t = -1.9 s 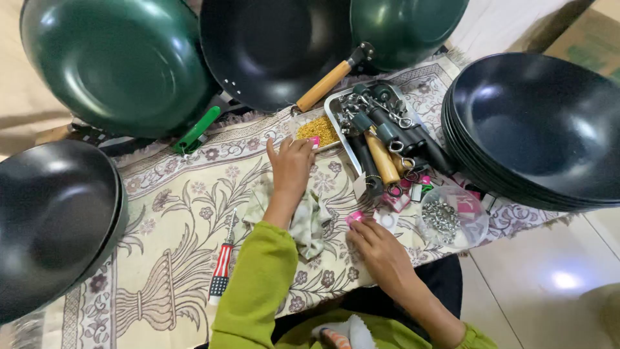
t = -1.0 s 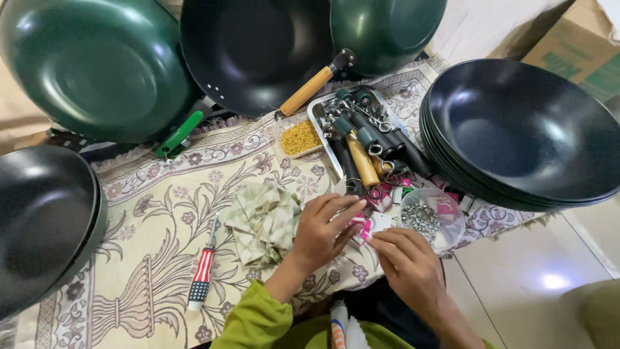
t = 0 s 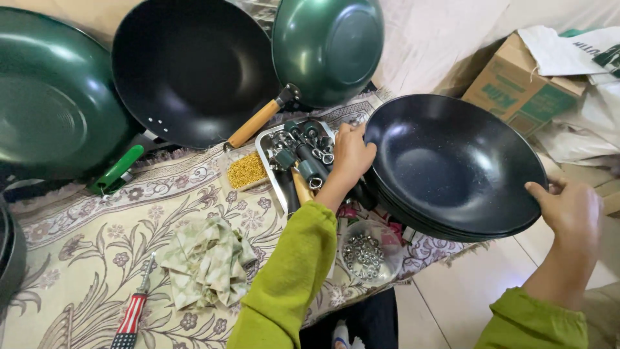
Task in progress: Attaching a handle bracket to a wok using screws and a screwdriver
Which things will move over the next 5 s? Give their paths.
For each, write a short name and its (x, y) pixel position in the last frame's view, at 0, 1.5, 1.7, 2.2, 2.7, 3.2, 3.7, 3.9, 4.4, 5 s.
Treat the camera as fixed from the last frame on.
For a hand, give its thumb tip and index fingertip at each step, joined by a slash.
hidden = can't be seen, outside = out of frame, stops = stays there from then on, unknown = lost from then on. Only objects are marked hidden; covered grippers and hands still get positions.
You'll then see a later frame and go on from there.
black speckled wok without handle: (453, 165) (351, 174) (274, 199) (142, 225) (106, 244) (139, 254) (139, 272) (143, 275) (168, 274) (192, 266)
flag-pattern screwdriver: (133, 313) hidden hidden hidden hidden hidden (227, 280) (227, 276) (228, 257) (210, 181)
crumpled pale green rag: (206, 262) (206, 262) hidden hidden hidden (161, 273) (150, 264) (148, 285) stops
left hand: (368, 145)/(367, 131) (202, 209)/(185, 159) (152, 270)/(141, 226) (52, 347)/(19, 328) outside outside/(30, 331) outside/(39, 336) outside/(44, 334) outside/(74, 325) (91, 334)/(71, 317)
right hand: (528, 185)/(541, 189) (460, 214)/(464, 198) (383, 203)/(392, 170) (227, 225)/(235, 200) (199, 254)/(216, 230) (207, 279)/(222, 252) (239, 274)/(250, 248) (236, 283)/(247, 249) (268, 252)/(268, 236) (249, 179)/(249, 165)

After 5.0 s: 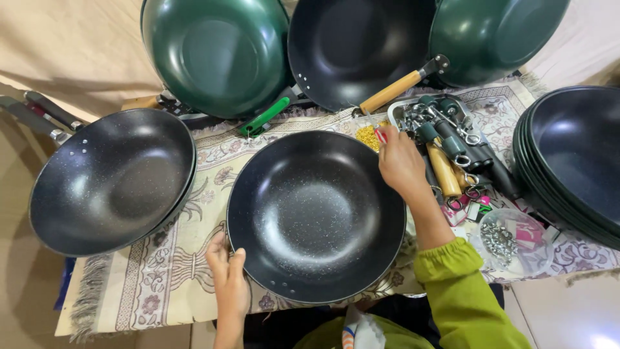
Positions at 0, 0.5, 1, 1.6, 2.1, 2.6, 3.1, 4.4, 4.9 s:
flag-pattern screwdriver: (381, 136) (374, 126) (397, 117) (396, 139) (396, 139) (395, 123) (394, 110) (431, 122) (433, 124)
left hand: (239, 251)/(221, 234) (250, 271)/(225, 233) (327, 302)/(320, 294) (374, 284)/(371, 273) (377, 284)/(378, 273) (375, 285)/(376, 273) (375, 284)/(375, 274) (377, 282)/(378, 271) (376, 287)/(378, 273)
right hand: (384, 145)/(384, 131) (382, 136)/(379, 123) (398, 130)/(394, 127) (397, 146)/(402, 137) (421, 170)/(420, 165) (374, 152)/(392, 136) (394, 134)/(392, 119) (444, 128)/(443, 118) (418, 159)/(417, 151)

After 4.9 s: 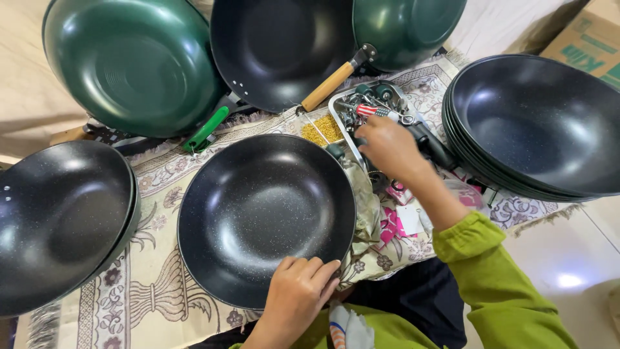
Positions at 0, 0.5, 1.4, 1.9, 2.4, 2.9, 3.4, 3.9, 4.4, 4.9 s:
left hand: (337, 278)/(336, 264) (335, 276)/(336, 265) (378, 173)/(375, 167) (371, 170)/(370, 168) (373, 169)/(372, 166) (374, 170)/(372, 170) (376, 167)/(373, 169) (377, 166)/(373, 166) (382, 168)/(377, 169) (377, 165)/(373, 166)
right hand: (361, 146)/(359, 138) (372, 157)/(367, 157) (381, 171)/(391, 170) (378, 174)/(385, 171) (383, 172)/(387, 170) stops

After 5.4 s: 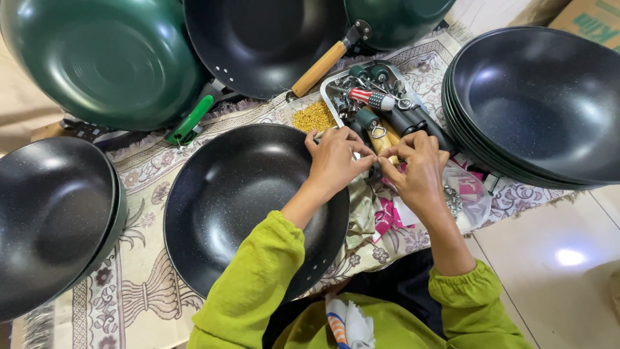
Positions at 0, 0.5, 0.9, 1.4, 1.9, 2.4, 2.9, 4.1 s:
black speckled wok without handle: (256, 213) (256, 213) (256, 213) (256, 213) (256, 213) (256, 213) (256, 213) (227, 234)
crumpled pale green rag: (361, 209) (361, 209) (361, 209) (361, 209) (361, 209) (361, 209) (361, 209) (330, 185)
pink and white paper tag: (357, 157) (356, 153) (357, 155) (357, 156) (365, 165) (385, 189) hidden hidden
left hand: (373, 156)/(370, 157) (373, 147)/(372, 147) (370, 136)/(372, 134) (348, 123)/(353, 123) (308, 97)/(312, 99) (318, 106)/(316, 106) (264, 179)/(256, 152) (232, 313)/(168, 321)
right hand: (380, 162)/(386, 160) (377, 163)/(381, 158) (366, 161)/(371, 154) (357, 154)/(358, 137) (359, 158)/(356, 154) (371, 177)/(370, 172) (325, 224)/(322, 192) (333, 165)/(319, 143)

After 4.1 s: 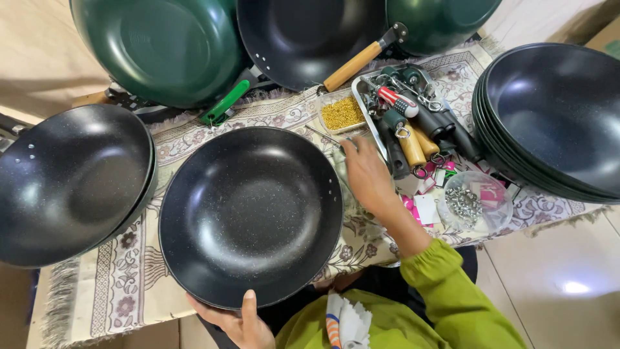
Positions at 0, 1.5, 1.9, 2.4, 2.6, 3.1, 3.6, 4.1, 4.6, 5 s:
black speckled wok without handle: (251, 218) (262, 208) (268, 199) (268, 199) (269, 198) (270, 199) (279, 197) (306, 186) (316, 178) (316, 178)
crumpled pale green rag: (351, 184) (375, 189) (375, 189) (375, 189) (375, 189) (371, 170) (374, 176) (387, 204) (399, 206) (414, 216)
left hand: (249, 293)/(188, 293) (256, 280)/(201, 274) (257, 270)/(202, 262) (251, 269)/(202, 261) (244, 273)/(202, 261) (289, 287)/(267, 262) (304, 273)/(308, 270) (323, 260)/(326, 260) (338, 298)/(349, 291) (424, 278)/(439, 262)
right hand: (357, 164)/(345, 142) (416, 105)/(427, 88) (424, 104)/(429, 80) (418, 100)/(431, 74) (382, 124)/(387, 96) (372, 212)/(358, 174) (372, 208)/(372, 194) (382, 211)/(380, 189) (407, 222)/(407, 209) (450, 226)/(454, 219)

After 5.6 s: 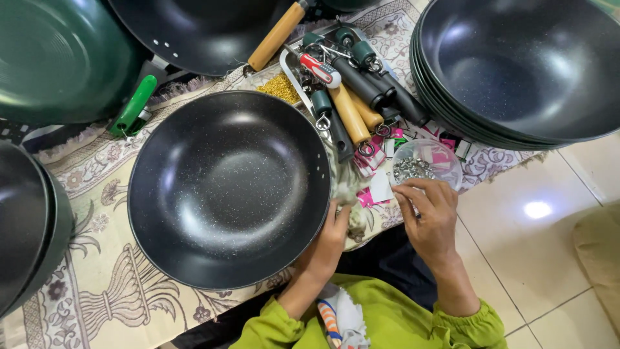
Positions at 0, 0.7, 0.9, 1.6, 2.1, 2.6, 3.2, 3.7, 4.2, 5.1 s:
crumpled pale green rag: (346, 192) (335, 167) (333, 164) (325, 159) stops
left hand: (348, 212)/(351, 203) (336, 242)/(332, 214) (333, 248)/(327, 226) (343, 265)/(340, 231) (343, 229)/(333, 194) (329, 236)/(318, 205) (384, 241)/(393, 214) (397, 234)/(413, 204) stops
right hand: (397, 191)/(395, 188) (329, 210)/(323, 187) (327, 203)/(323, 185) (331, 227)/(327, 206) (349, 222)/(347, 200) (352, 209)/(350, 202) (423, 171)/(416, 161) (411, 183)/(406, 180) (411, 173)/(408, 174) (406, 178)/(406, 177)

